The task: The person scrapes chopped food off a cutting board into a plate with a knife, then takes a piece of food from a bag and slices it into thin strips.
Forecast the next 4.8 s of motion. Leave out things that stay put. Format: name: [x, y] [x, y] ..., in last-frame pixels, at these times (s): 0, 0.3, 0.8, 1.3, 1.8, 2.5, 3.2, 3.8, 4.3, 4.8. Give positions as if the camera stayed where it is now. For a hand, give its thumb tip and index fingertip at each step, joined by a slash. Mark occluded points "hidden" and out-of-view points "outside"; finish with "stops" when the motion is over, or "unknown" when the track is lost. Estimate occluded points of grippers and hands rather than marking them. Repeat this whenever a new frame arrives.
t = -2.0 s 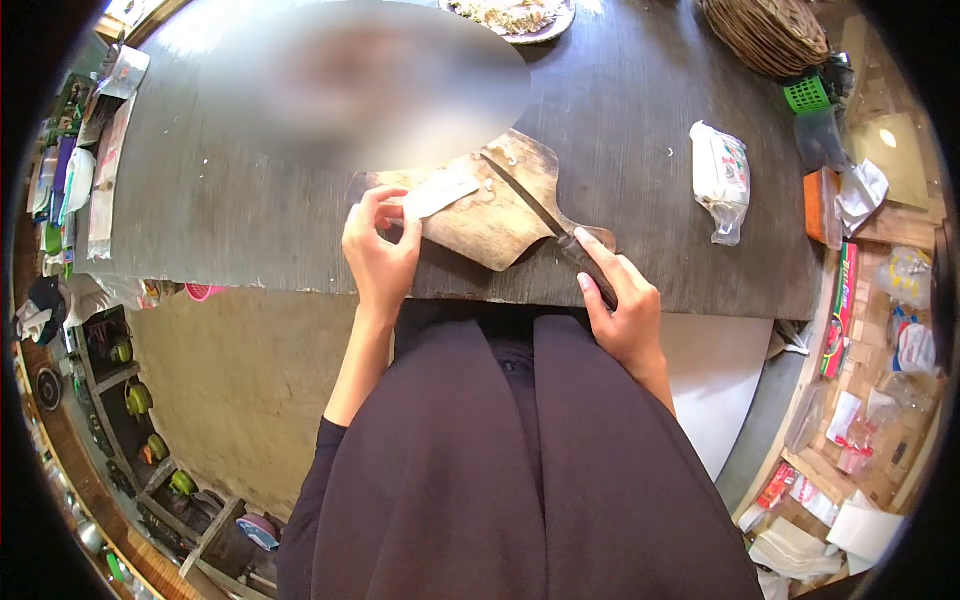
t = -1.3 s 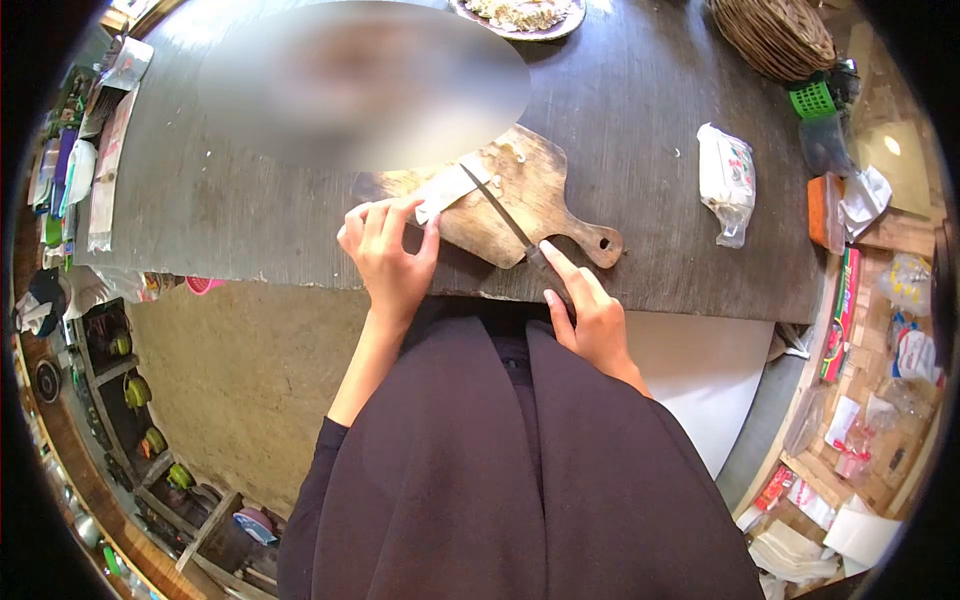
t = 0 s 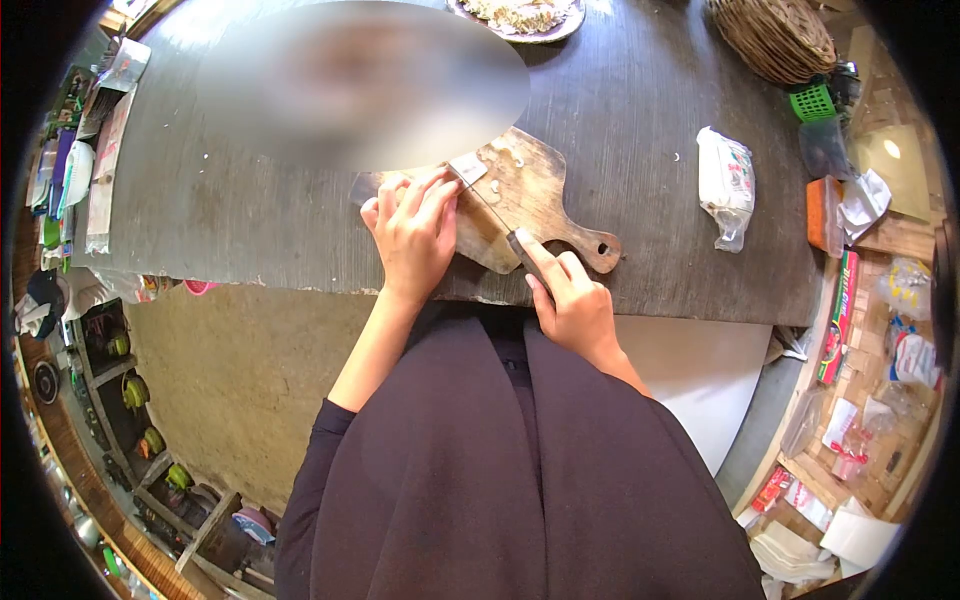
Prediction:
kitchen knife with dark handle: [506, 229] [511, 241] [526, 255] [482, 249] [501, 267] [528, 236] [537, 243] [534, 249] [523, 259] [521, 261]
flat white piece of food: [454, 174] [456, 175] [450, 184] [439, 186] [438, 192] [427, 199] [451, 218] [459, 215] stops
left hand: [450, 201]/[454, 184] [450, 202]/[453, 180] [443, 210]/[444, 188] [433, 216]/[431, 203] [434, 216]/[432, 202] [421, 207]/[404, 210] [435, 227]/[426, 223] [456, 226]/[454, 209] [459, 228]/[458, 209] [452, 225]/[451, 213]
right hand: [529, 279]/[522, 234] [532, 287]/[528, 242] [547, 310]/[546, 269] [505, 295]/[495, 252] [523, 319]/[521, 276] [544, 290]/[547, 241] [555, 303]/[561, 255] [553, 309]/[561, 263] [548, 314]/[551, 267] [545, 316]/[544, 271]

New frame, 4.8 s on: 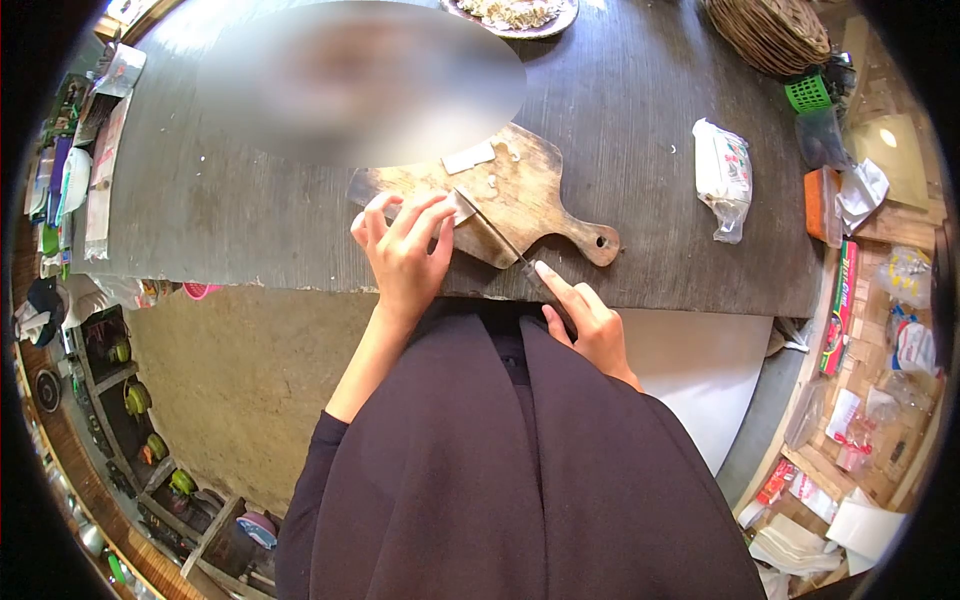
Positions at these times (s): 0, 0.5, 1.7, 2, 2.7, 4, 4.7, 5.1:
kitchen knife with dark handle: [519, 255] [519, 255] [522, 248] [517, 252] [501, 244] [547, 228] [540, 234] [558, 226]
flat white piece of food: [458, 208] [458, 207] [455, 193] [454, 193] [450, 196] [447, 198] [452, 206] [472, 227]
left hand: [449, 220]/[448, 208] [457, 219]/[459, 204] [448, 204]/[444, 196] [445, 207]/[443, 193] [441, 209]/[433, 190] [432, 206]/[427, 190] [450, 219]/[437, 201] [469, 242]/[464, 224]
right hand: [545, 309]/[542, 264] [542, 310]/[539, 265] [546, 304]/[546, 258] [540, 302]/[538, 258] [527, 290]/[519, 246] [571, 285]/[570, 243] [565, 286]/[565, 241] [583, 279]/[585, 235]

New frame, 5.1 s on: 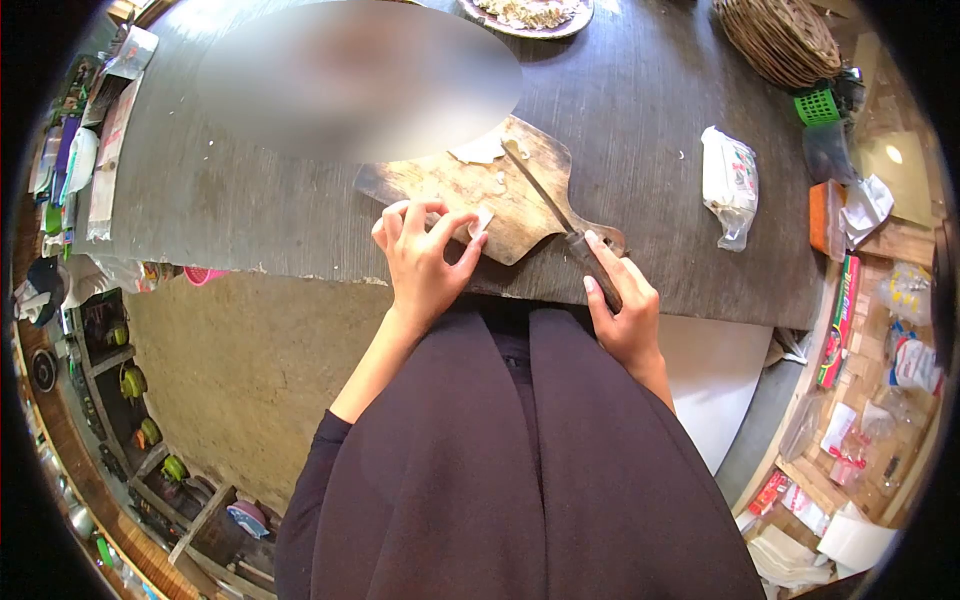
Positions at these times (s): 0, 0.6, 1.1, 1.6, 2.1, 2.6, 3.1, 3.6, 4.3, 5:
kitchen knife with dark handle: [566, 225] [560, 242] [547, 249] [544, 246] [551, 250] [549, 249] [550, 247] [546, 250] [552, 251] [546, 258]
left hand: [475, 237]/[471, 218] [476, 226]/[489, 207] [473, 229]/[480, 213] stops
right hand: [588, 279]/[592, 235] [585, 288]/[585, 244] [582, 293]/[564, 256] [578, 289]/[560, 254] [586, 294]/[568, 259] [584, 292]/[565, 258] [587, 291]/[567, 257] [582, 293]/[563, 258] [586, 296]/[569, 261] [579, 303]/[563, 267]

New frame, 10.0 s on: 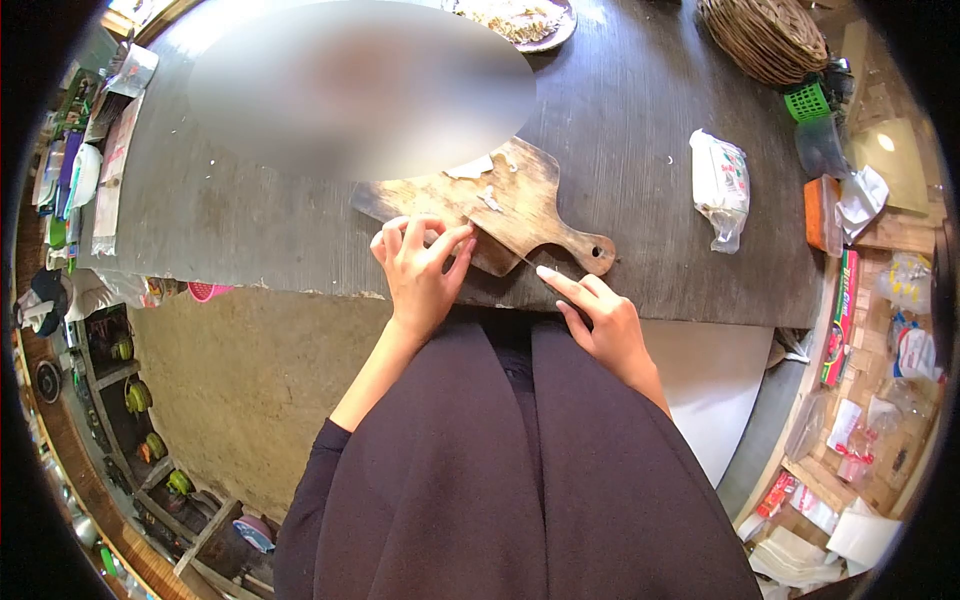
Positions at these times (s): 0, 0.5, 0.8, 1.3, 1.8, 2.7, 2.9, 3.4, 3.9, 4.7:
kitchen knife with dark handle: [533, 265] [548, 252] [538, 265] stops

